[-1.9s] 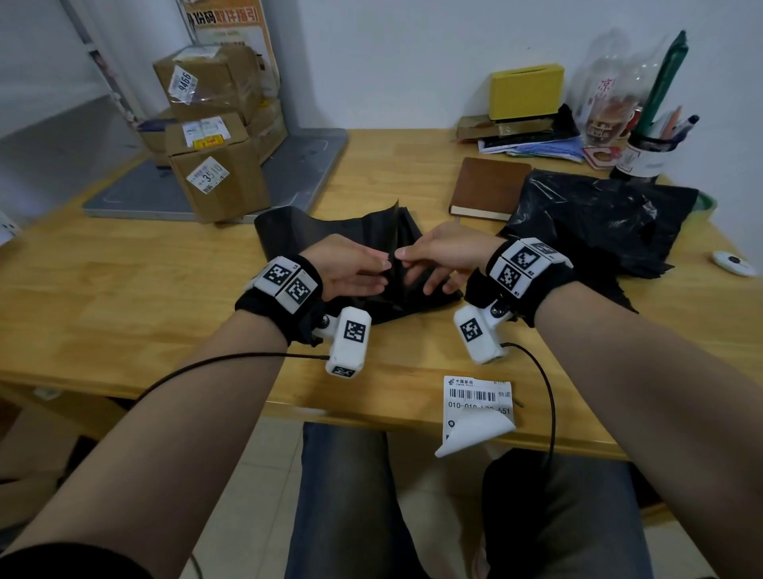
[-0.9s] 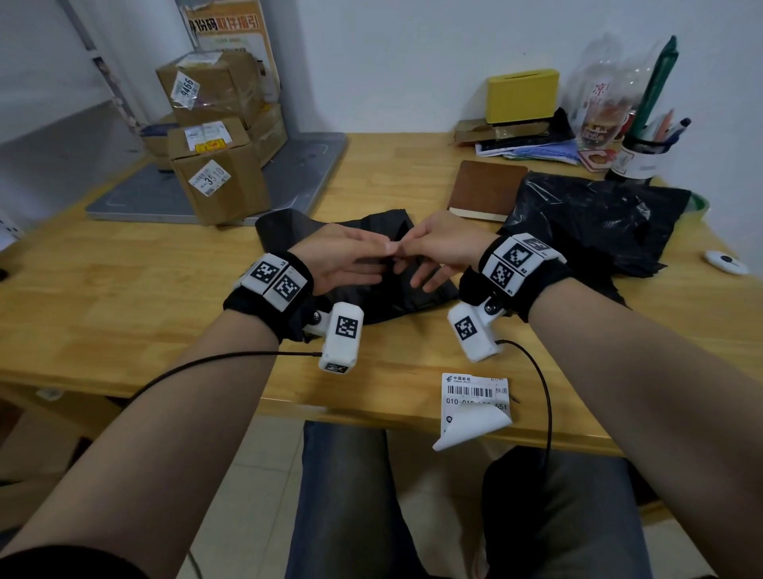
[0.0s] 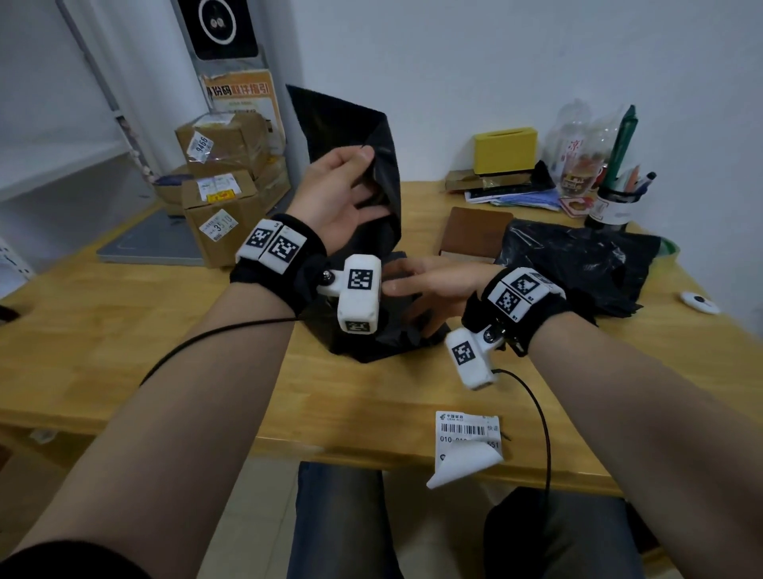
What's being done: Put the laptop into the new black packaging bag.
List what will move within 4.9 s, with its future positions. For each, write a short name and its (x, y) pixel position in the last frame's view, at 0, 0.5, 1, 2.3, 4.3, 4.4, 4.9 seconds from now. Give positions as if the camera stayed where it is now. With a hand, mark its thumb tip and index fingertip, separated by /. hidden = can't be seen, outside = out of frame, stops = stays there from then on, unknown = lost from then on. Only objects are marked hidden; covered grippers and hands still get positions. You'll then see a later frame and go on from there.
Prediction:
small black mailer bag: (364, 179) (454, 206) (444, 212) (403, 243) (452, 256) (446, 260) (435, 254)
stack of black mailer bags: (381, 334) (379, 328) (379, 328) (379, 328) (144, 321) (134, 324) (165, 318)
left hand: (372, 157)/(371, 162) (430, 112)/(430, 117) (437, 176)/(435, 168) (352, 247)/(359, 240) (290, 266)/(291, 281) (293, 261)/(295, 271) (386, 250)/(387, 250)
right hand: (381, 293)/(375, 279) (479, 189)/(476, 215) (456, 229)/(468, 238) (453, 229)/(450, 237) (490, 171)/(478, 172) (478, 172)/(467, 173) (489, 170)/(481, 170)

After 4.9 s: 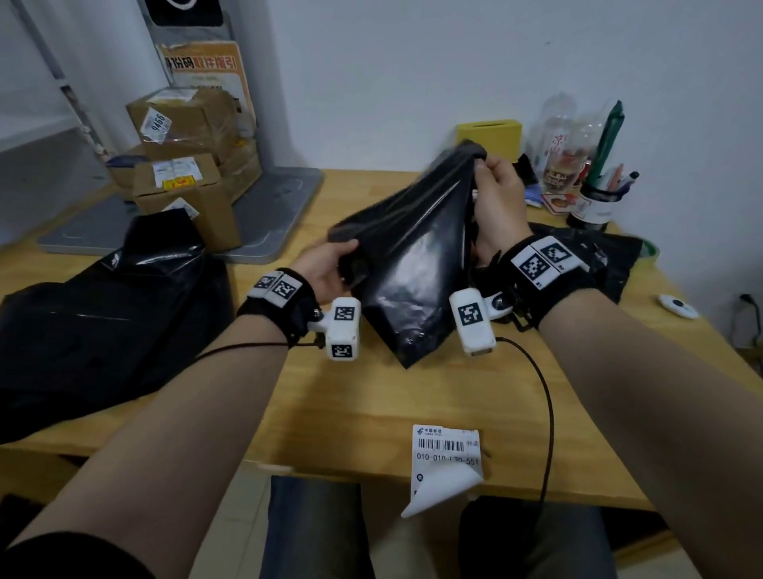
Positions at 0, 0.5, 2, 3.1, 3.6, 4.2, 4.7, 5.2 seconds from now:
small black mailer bag: (415, 253) (351, 308) (390, 328) (365, 298) (347, 290) (357, 292) (359, 275) (364, 272)
brown leather notebook: (467, 219) (467, 219) (481, 211) (447, 283) (441, 298) (469, 295) (479, 286) (503, 292)
crumpled old black bag: (596, 257) (596, 257) (617, 255) (620, 290) stops
left hand: (362, 248)/(364, 246) (293, 259)/(293, 260) (446, 228)/(439, 237) (377, 331)/(377, 330) (387, 375)/(387, 336) (390, 353)/(388, 349) (357, 298)/(358, 307) (366, 282)/(374, 285)
right hand: (474, 164)/(465, 164) (410, 270)/(417, 258) (486, 251)/(496, 259) (477, 265)/(471, 277) (459, 296)/(445, 301) (479, 293)/(452, 301) (484, 288)/(458, 293) (471, 300)/(485, 301)

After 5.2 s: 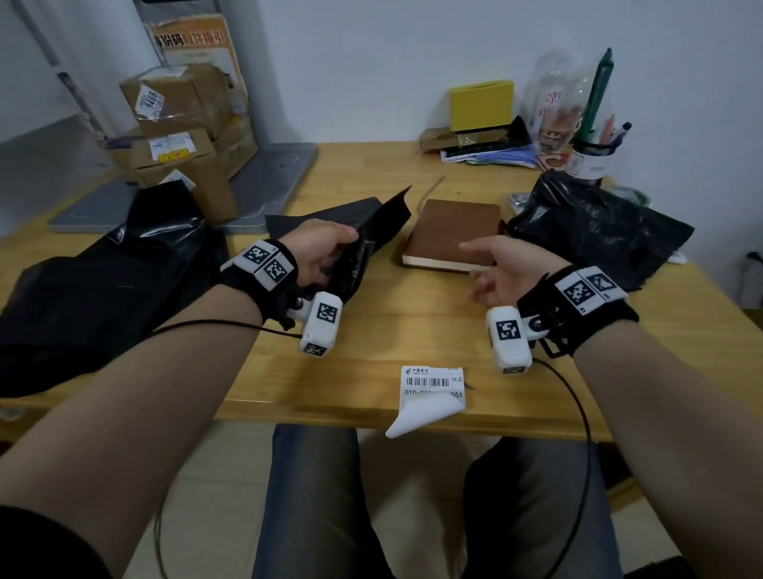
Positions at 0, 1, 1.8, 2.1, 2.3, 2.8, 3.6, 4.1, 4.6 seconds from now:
small black mailer bag: (355, 233) (368, 230) (393, 240) (389, 231) (386, 227) (378, 228) (355, 226) (346, 223) (361, 218)
brown leather notebook: (452, 234) (452, 234) (452, 234) (452, 234) (475, 211) (471, 189) (533, 224) (501, 257) (470, 257)
left hand: (355, 238)/(362, 241) (422, 244)/(415, 241) (384, 219)/(382, 220) (406, 242)/(407, 236) (408, 248)/(413, 240) (400, 248)/(405, 241) (416, 241)/(405, 246) (425, 241)/(423, 236) (429, 228)/(422, 231)
right hand: (456, 250)/(472, 253) (421, 265)/(416, 259) (460, 241)/(465, 244) (480, 245)/(486, 245) (474, 245)/(490, 236) (477, 215)/(481, 219) (546, 199)/(541, 216) (513, 241)/(515, 261) (475, 243)/(482, 259)

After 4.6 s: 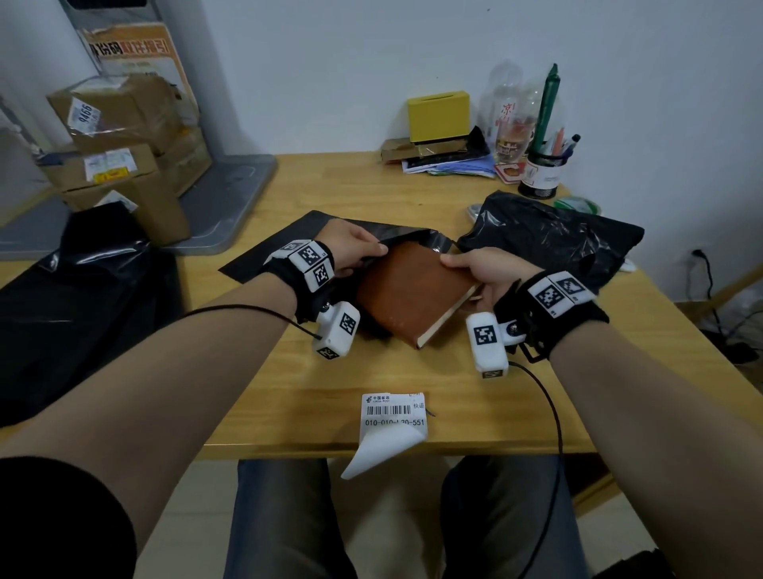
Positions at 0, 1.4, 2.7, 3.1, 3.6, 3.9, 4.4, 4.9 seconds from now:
small black mailer bag: (320, 236) (306, 253) (283, 215) (318, 178) (332, 133) (321, 146) (333, 234) (332, 257)
brown leather notebook: (415, 293) (346, 275) (303, 203) (285, 133) hidden hidden hidden hidden
clear adhesive backing strip: hidden hidden hidden hidden hidden hidden (336, 252) (342, 302)
left hand: (388, 246)/(381, 250) (324, 298)/(295, 321) (239, 188)/(255, 196) (236, 130)/(256, 145) (252, 66)/(275, 77) (249, 115)/(266, 120) (267, 257)/(275, 260) (277, 312)/(270, 319)
right hand: (434, 261)/(442, 276) (388, 269)/(398, 272) (357, 228)/(360, 249) (378, 135)/(372, 141) (385, 56)/(381, 62) (381, 107)/(384, 110) (408, 240)/(407, 246) (399, 272)/(418, 279)

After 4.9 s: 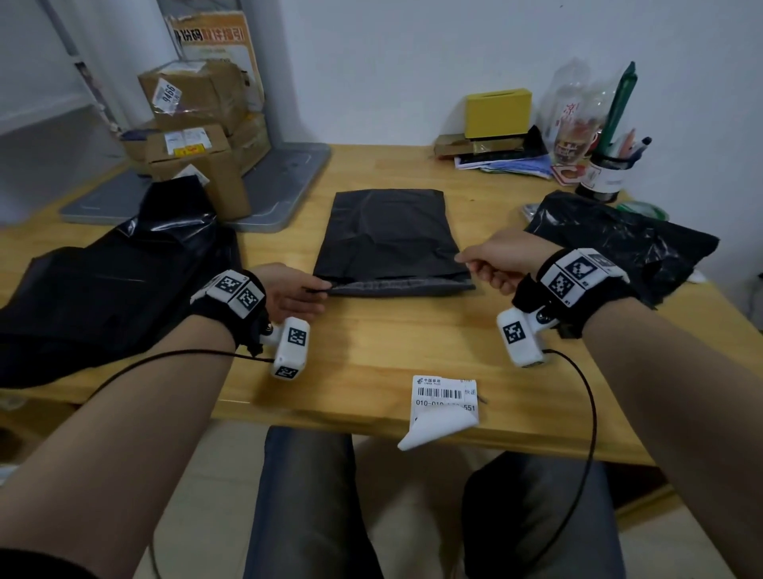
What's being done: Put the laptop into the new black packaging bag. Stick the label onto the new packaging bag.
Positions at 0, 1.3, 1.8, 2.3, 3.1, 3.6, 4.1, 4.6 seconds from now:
small black mailer bag: (391, 241) (382, 226) (384, 224) (385, 226) (388, 235) (386, 237) (399, 230) (399, 230)
clear adhesive backing strip: (396, 285) (375, 290) (379, 290) (378, 289) (446, 217) (543, 181) (615, 154) (617, 181)
left hand: (333, 290)/(325, 296) (353, 274)/(354, 275) (356, 273)/(356, 273) (355, 276)/(355, 275) (318, 297)/(319, 299) (313, 305)/(310, 307) (406, 219)/(386, 218) (607, 193)/(611, 186)
right hand: (456, 261)/(476, 269) (343, 263)/(346, 265) (349, 256)/(349, 256) (349, 262)/(351, 261) (460, 194)/(458, 202) (600, 138)/(594, 144) (657, 126)/(657, 124) (634, 158)/(634, 166)

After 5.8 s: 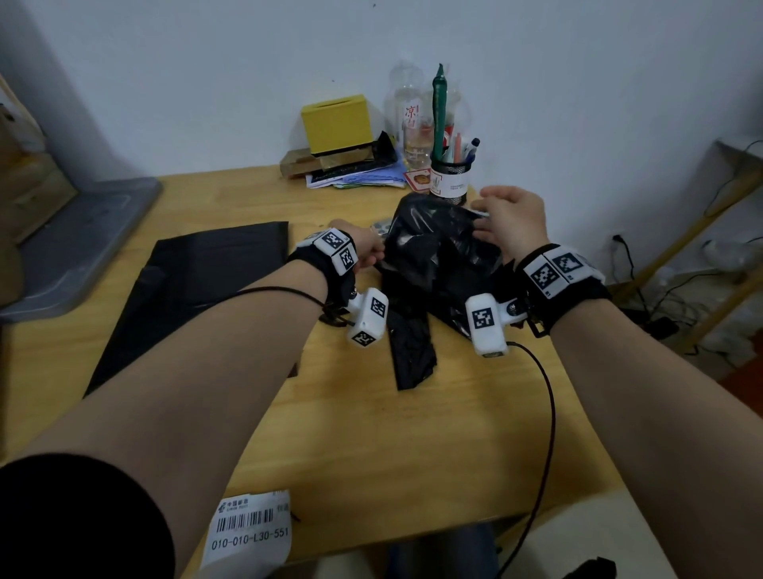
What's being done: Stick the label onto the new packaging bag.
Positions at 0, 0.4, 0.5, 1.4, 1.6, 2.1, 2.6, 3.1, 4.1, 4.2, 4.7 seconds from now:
small black mailer bag: (197, 281) (197, 281) (197, 281) (197, 281) (197, 281) (197, 281) (180, 321) (182, 305) (193, 308) stops
clear adhesive backing strip: (429, 227) (389, 282) (384, 281) (188, 320) (141, 316) hidden hidden hidden hidden hidden hidden
left hand: (381, 249)/(379, 255) (366, 274)/(355, 276) (351, 281)/(343, 281) (154, 303)/(154, 319) (91, 306)/(92, 303) (39, 333)/(53, 326) (89, 304)/(95, 344) (136, 377)/(134, 352) (99, 386)/(95, 387) (98, 387)/(93, 387) (90, 384)/(95, 379)
right hand: (479, 204)/(478, 194) (510, 217)/(495, 208) (502, 217)/(488, 210) (328, 272)/(309, 276) (289, 278)/(271, 282) (252, 365)/(273, 354) (243, 378)/(246, 352) (245, 321)/(242, 321) (268, 358)/(256, 353) (269, 361)/(255, 358) (272, 356)/(272, 348)

